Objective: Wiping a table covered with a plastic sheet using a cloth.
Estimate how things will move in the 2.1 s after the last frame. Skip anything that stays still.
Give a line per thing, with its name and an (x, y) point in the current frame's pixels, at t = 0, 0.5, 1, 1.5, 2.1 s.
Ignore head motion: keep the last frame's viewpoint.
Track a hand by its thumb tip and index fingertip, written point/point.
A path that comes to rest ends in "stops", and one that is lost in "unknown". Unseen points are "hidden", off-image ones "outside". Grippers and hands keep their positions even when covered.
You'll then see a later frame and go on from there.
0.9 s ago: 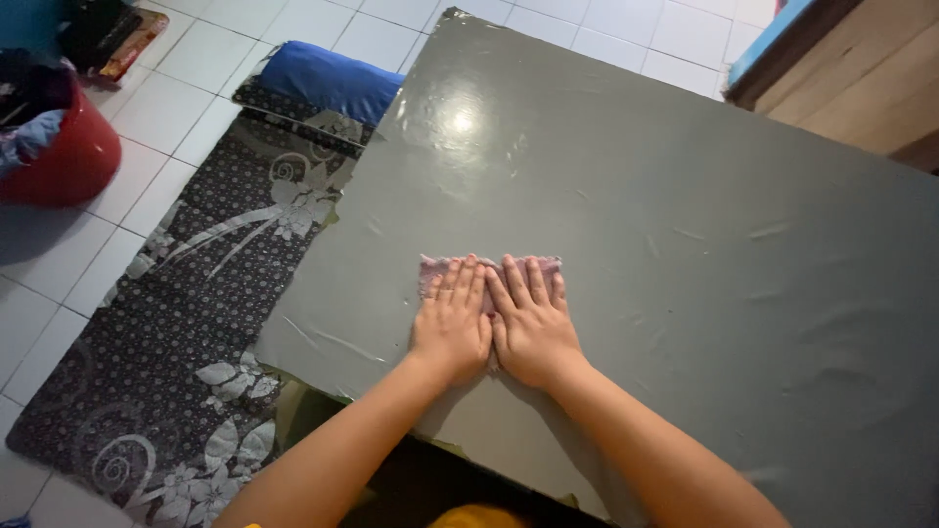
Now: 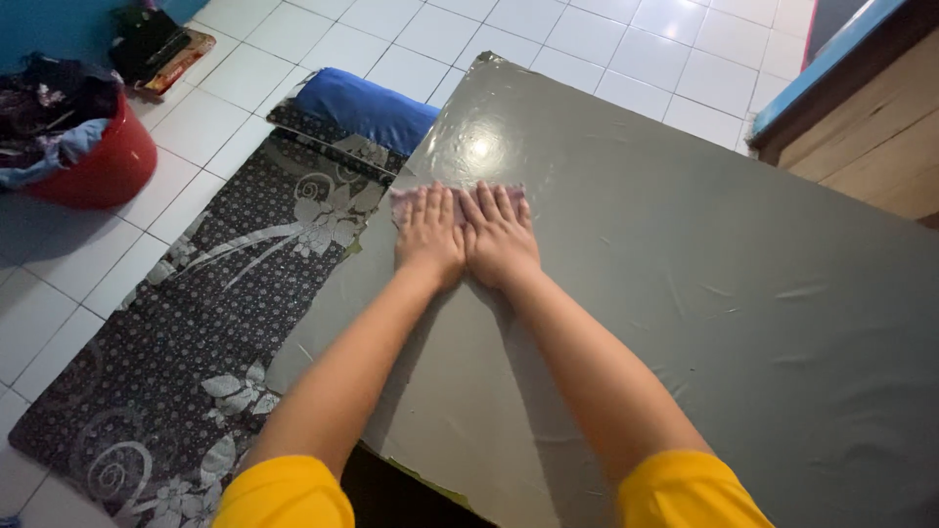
small pink cloth: (459, 207) (468, 211) (480, 179) (531, 243) (561, 225)
left hand: (457, 227)/(441, 187) (467, 234)/(455, 189) (476, 195)/(465, 154) (527, 270)/(520, 225) (556, 244)/(549, 201)
right hand: (465, 229)/(465, 190) (474, 236)/(472, 192) (484, 195)/(487, 160) (537, 273)/(545, 235) (564, 246)/(574, 208)

